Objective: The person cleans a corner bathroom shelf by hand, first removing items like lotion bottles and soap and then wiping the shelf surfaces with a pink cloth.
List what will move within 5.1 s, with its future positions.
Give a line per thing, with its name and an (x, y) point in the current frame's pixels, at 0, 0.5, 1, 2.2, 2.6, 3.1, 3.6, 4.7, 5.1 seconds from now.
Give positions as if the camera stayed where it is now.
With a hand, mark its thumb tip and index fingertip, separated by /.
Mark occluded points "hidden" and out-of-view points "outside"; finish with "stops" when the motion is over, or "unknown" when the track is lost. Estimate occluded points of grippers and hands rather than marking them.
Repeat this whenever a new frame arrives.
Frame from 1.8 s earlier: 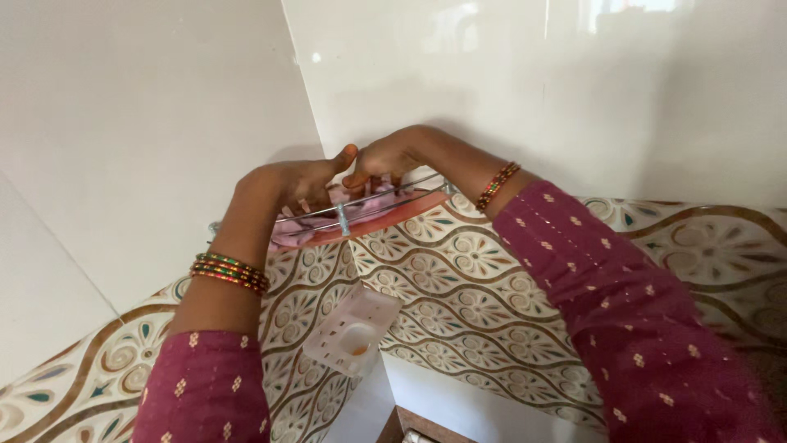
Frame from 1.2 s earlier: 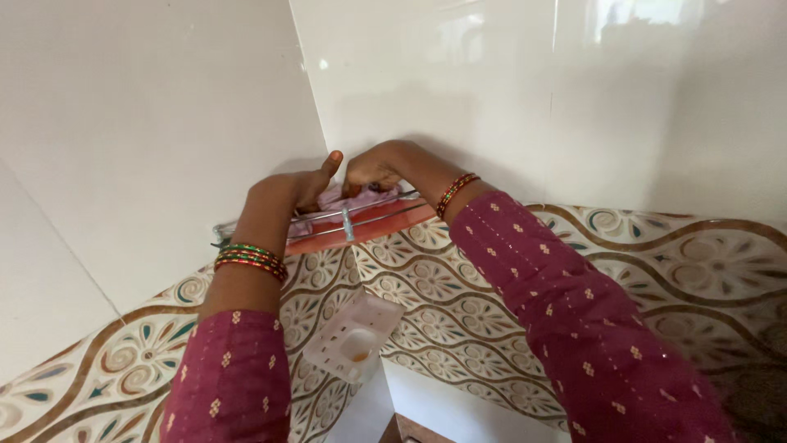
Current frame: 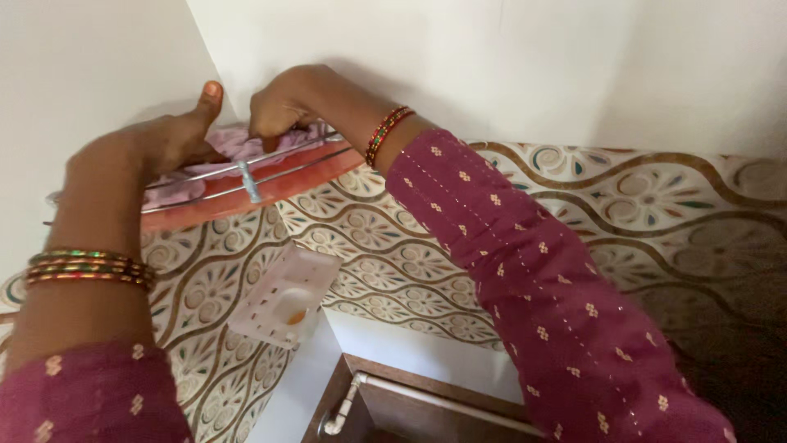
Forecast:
pink cloth: (234, 154) (244, 188) (256, 156) (241, 139) (217, 168) (267, 148) (306, 148) (288, 123) (278, 126)
left hand: (215, 85)/(212, 159) (256, 101)/(218, 162) (247, 70)/(233, 143) (203, 60)/(203, 136) (207, 83)/(177, 137) (218, 105)/(195, 160) (279, 90)/(256, 143) (231, 62)/(222, 126) (218, 77)/(211, 125)
right hand: (270, 154)/(272, 148) (263, 156)/(296, 158) (285, 144)/(287, 147) (284, 124)/(295, 114) (261, 134)/(262, 129) (264, 131)/(292, 128) (297, 134)/(316, 118) (268, 107)/(291, 103) (242, 111)/(265, 109)

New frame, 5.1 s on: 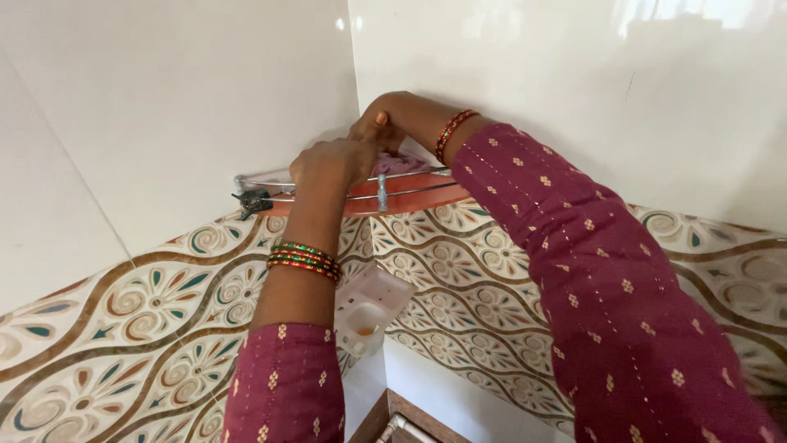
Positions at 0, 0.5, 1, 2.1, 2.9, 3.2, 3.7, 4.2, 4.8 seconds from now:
pink cloth: (393, 165) (396, 172) (323, 115) (444, 207) (294, 230) (311, 232) (423, 216) (374, 219) (312, 223)
left hand: (373, 121)/(349, 155) (388, 135)/(345, 163) (280, 137)/(283, 123) (425, 246)/(431, 212) (262, 256)/(255, 232) (305, 253)/(269, 228) (409, 238)/(413, 211) (365, 235)/(351, 208) (320, 257)/(288, 223)
right hand: (364, 150)/(382, 151) (411, 179)/(419, 163) (382, 126)/(362, 98) (440, 239)/(468, 203) (314, 256)/(295, 228) (335, 242)/(326, 213) (411, 237)/(433, 206) (371, 245)/(370, 213) (334, 248)/(318, 217)

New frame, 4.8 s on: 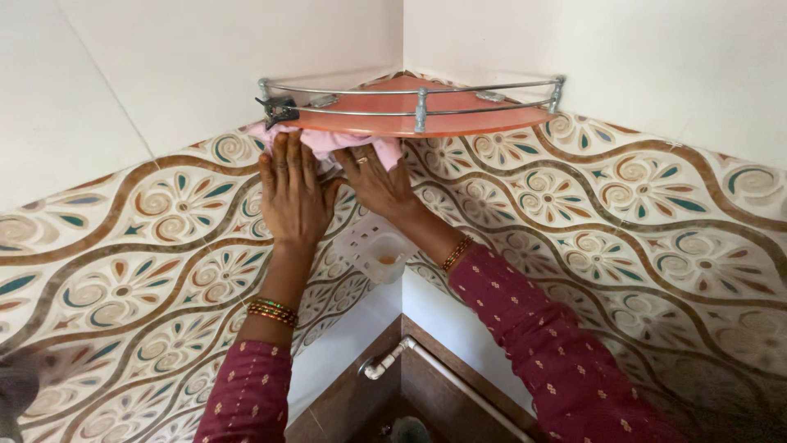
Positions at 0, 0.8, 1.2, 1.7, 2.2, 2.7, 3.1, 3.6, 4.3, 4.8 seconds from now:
pink cloth: (330, 141) (455, 141) (444, 114) (359, 112) (437, 103) (429, 98) (414, 99) (395, 85) (385, 76) (400, 82)
left hand: (339, 179)/(305, 139) (421, 187)/(439, 148) (433, 97)/(408, 92) (350, 66)/(328, 60) (368, 74)/(355, 43) (415, 73)/(387, 76) (407, 79)/(384, 89) (356, 56)/(341, 51) (359, 60)/(333, 48) (381, 22)/(333, 48)
right hand: (353, 170)/(336, 135) (429, 167)/(458, 136) (457, 83)/(461, 78) (360, 72)/(364, 55) (464, 74)/(448, 74) (439, 60)/(457, 80) (451, 68)/(465, 79) (440, 58)/(455, 55) (397, 59)/(415, 46) (418, 48)/(457, 66)

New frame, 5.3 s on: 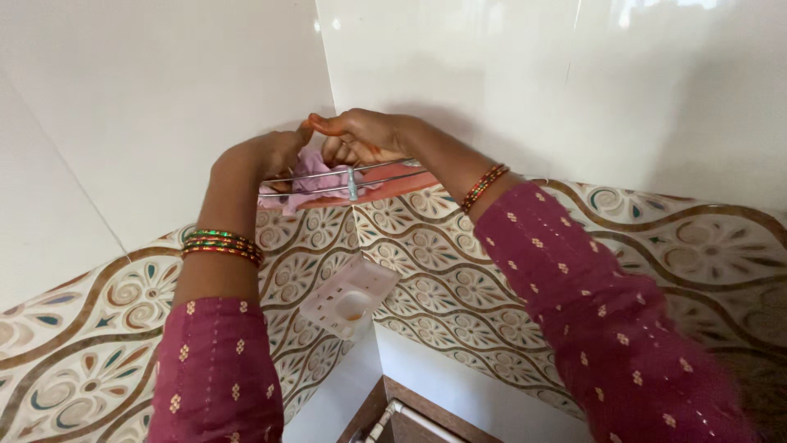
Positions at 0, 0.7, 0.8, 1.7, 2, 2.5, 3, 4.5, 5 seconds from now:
pink cloth: (312, 181) (365, 181) (367, 179) (339, 185) (346, 184) (367, 180) (316, 185) (348, 173) (350, 184)
left hand: (313, 127)/(295, 155) (326, 136)/(305, 166) (330, 141)/(305, 163) (335, 162)/(309, 163) (340, 167)/(304, 173) (339, 153)/(296, 164) (316, 148)/(293, 170) (320, 163)/(303, 155) (309, 166)/(291, 154)
right hand: (312, 117)/(321, 162) (374, 138)/(420, 169) (360, 145)/(409, 157) (334, 161)/(329, 171) (357, 164)/(369, 170) (369, 160)/(402, 165) (310, 156)/(325, 179) (365, 168)/(375, 168) (360, 174)/(365, 177)

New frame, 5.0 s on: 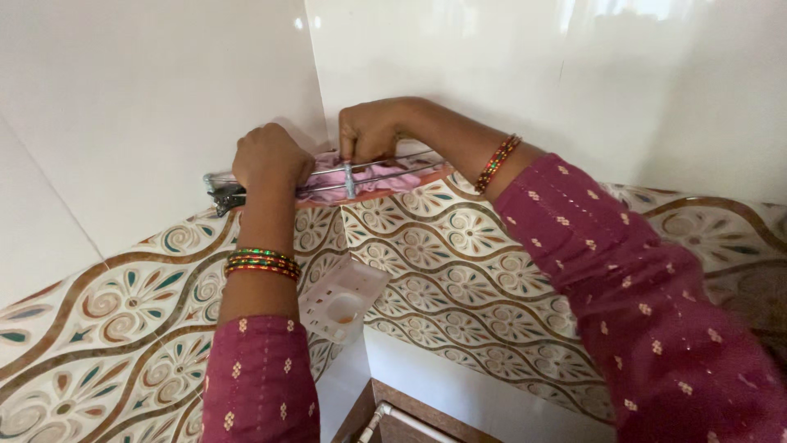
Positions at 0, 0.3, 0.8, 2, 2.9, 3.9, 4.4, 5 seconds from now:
pink cloth: (344, 181) (335, 179) (350, 175) (317, 175) (335, 173) (343, 176) (328, 160) (320, 184)
left hand: (301, 164)/(281, 152) (307, 148)/(276, 159) (310, 161)/(279, 155) (304, 155)/(281, 147) (303, 165)/(269, 155) (308, 186)/(295, 186) (303, 161)/(274, 154) (315, 164)/(287, 161)
right hand: (355, 170)/(360, 173) (326, 166)/(326, 167) (373, 165)/(381, 163) (329, 157)/(296, 161) (359, 165)/(362, 166) (387, 168)/(390, 164) (352, 154)/(358, 149) (324, 171)/(281, 157)

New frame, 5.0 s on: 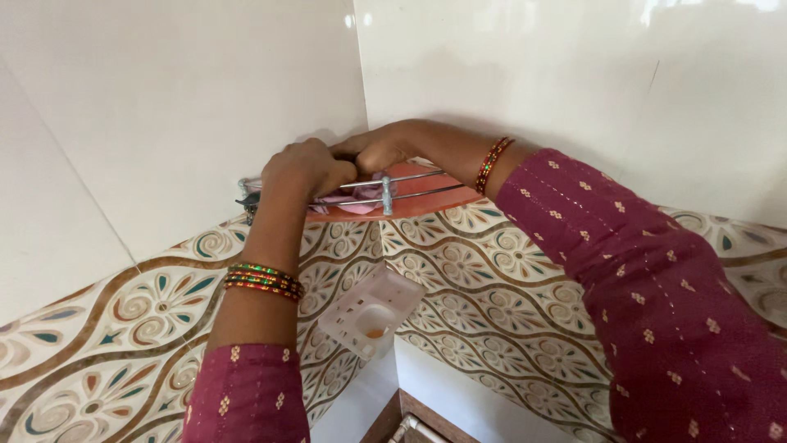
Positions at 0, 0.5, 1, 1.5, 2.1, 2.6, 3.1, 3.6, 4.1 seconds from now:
pink cloth: (357, 197) (357, 177) (357, 182) (385, 195) (377, 199) (431, 207) (413, 202) (433, 195) (417, 188)
left hand: (353, 177)/(323, 171) (349, 190)/(315, 181) (337, 183)/(302, 177) (366, 179)/(339, 185) (373, 160)/(336, 184) (464, 183)/(435, 192) (452, 176)/(401, 187) (483, 153)/(453, 174) (417, 167)/(380, 175)
right hand: (362, 183)/(317, 165) (368, 181)/(361, 161) (379, 167)/(390, 153) (397, 173)/(430, 182) (383, 163)/(393, 169) (461, 144)/(443, 149) (466, 149)/(460, 158) (478, 138)/(462, 148) (465, 157)/(454, 152)

